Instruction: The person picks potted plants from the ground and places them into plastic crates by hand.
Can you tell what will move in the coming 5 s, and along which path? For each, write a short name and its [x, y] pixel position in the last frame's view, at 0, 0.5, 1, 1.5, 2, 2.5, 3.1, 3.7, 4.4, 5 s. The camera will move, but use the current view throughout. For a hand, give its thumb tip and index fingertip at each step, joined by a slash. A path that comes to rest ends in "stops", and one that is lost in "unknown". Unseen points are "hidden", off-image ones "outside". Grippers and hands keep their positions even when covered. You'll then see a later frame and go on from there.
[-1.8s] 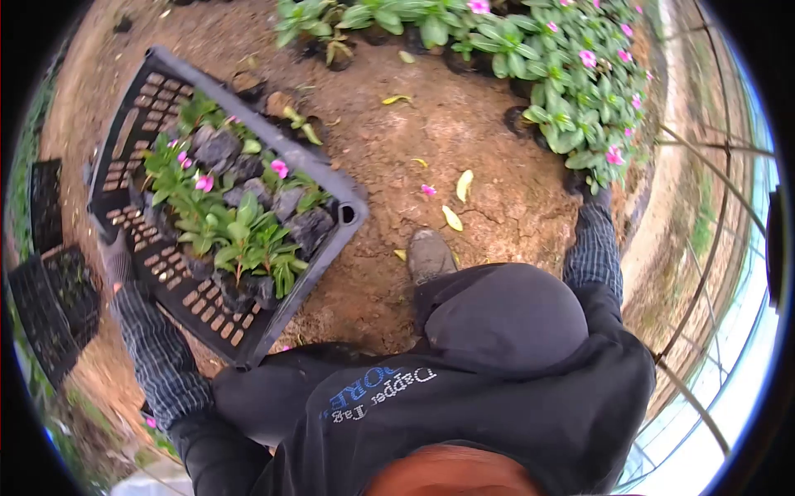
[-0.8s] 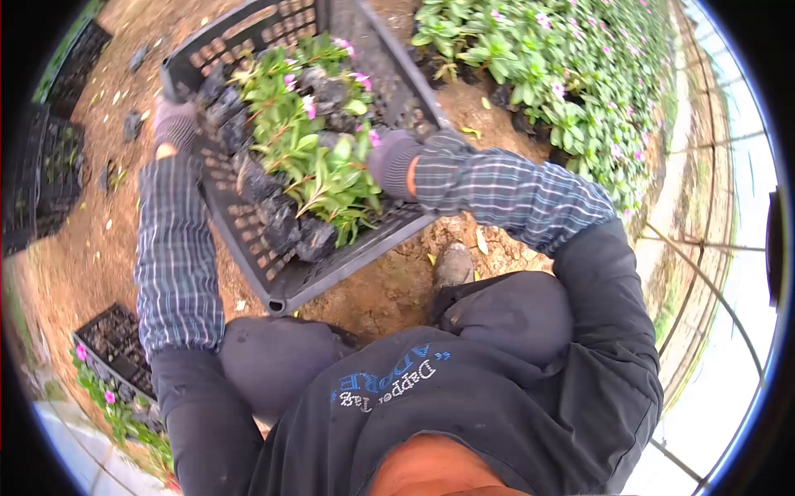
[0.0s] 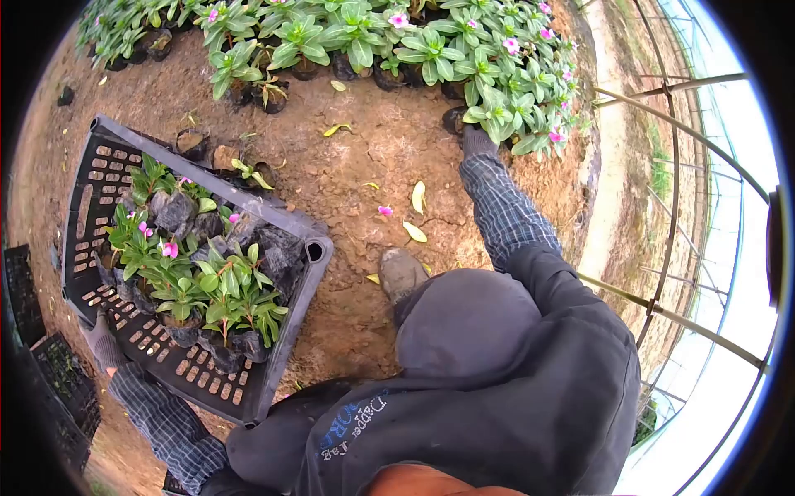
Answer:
leafy seedlings in black bag pots: [478, 120] [460, 115] [210, 98] [194, 239] [201, 222] [201, 222] hidden hidden hidden hidden
leafy seedlings in black bag pots: hidden hidden hidden [240, 77] [311, 52] [320, 48] [128, 242] [152, 214] [152, 214] hidden
flowering seedlings in black bag pots: hidden hidden hidden hidden hidden hidden [221, 49] [278, 21] [288, 16] [119, 203]
right hand: [465, 123]/[476, 122] [469, 123]/[476, 123] [166, 165]/[151, 138] [190, 248]/[181, 240] [309, 64]/[337, 54] [321, 59]/[330, 57] [127, 212]/[121, 200] [265, 48]/[291, 39] [290, 28]/[300, 24] [132, 190]/[130, 180]

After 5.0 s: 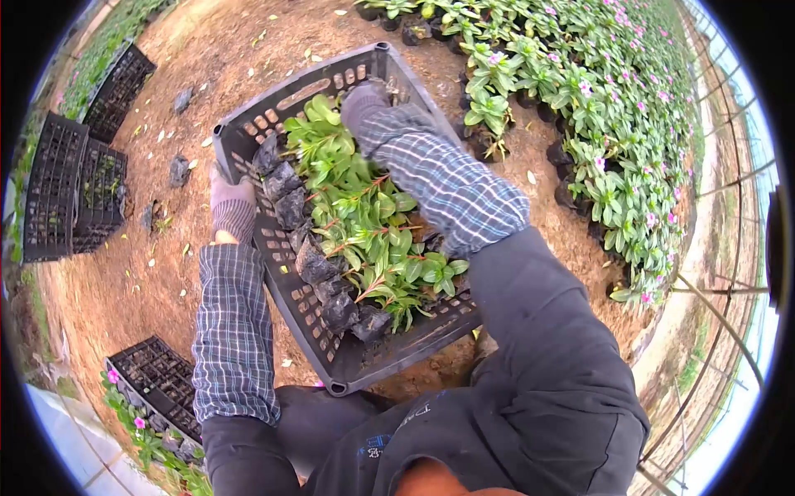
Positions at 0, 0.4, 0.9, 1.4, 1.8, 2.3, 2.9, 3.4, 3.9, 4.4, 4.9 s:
flowering seedlings in black bag pots: [488, 93] [488, 93] [496, 98] [493, 88] [464, 33] [312, 123] [299, 125] stops
flowering seedlings in black bag pots: hidden hidden hidden hidden hidden [579, 156] [580, 158] [569, 168] [329, 170] [328, 189] [328, 189]
leafy seedlings in black bag pots: hidden hidden hidden hidden hidden hidden hidden hidden hidden [613, 203] [599, 183]
left hand: [244, 176]/[216, 161] [240, 178]/[214, 164] [238, 182]/[208, 172] [235, 185]/[206, 172] [242, 174]/[215, 167] [246, 174]/[222, 158] [235, 179]/[203, 167] [240, 176]/[207, 161] [240, 173]/[218, 165] [235, 175]/[204, 162] [237, 178]/[202, 168]
right hand: [357, 123]/[357, 114] [436, 69]/[433, 61] [463, 119]/[465, 110] [466, 105]/[472, 106] [447, 36]/[448, 36] [306, 152]/[310, 143] [565, 181]/[575, 176] [558, 163]/[562, 166] [338, 185]/[345, 181] [542, 164]/[544, 155] [577, 196]/[580, 182]

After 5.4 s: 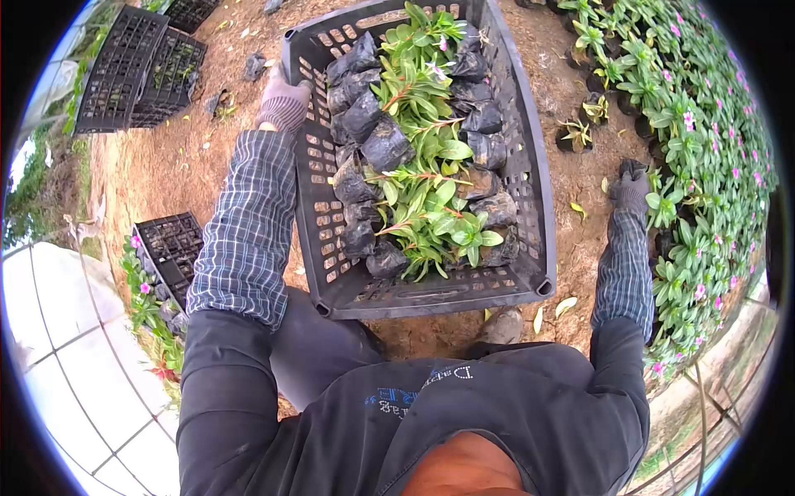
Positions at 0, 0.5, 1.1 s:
black plastic crate: [420, 161] [424, 164] [402, 150]
leafy seedlings in black bag pots: [646, 184] [408, 154] [424, 200]
right hand: [629, 168]/[634, 169] [434, 136]/[447, 132] [629, 201]/[629, 192]

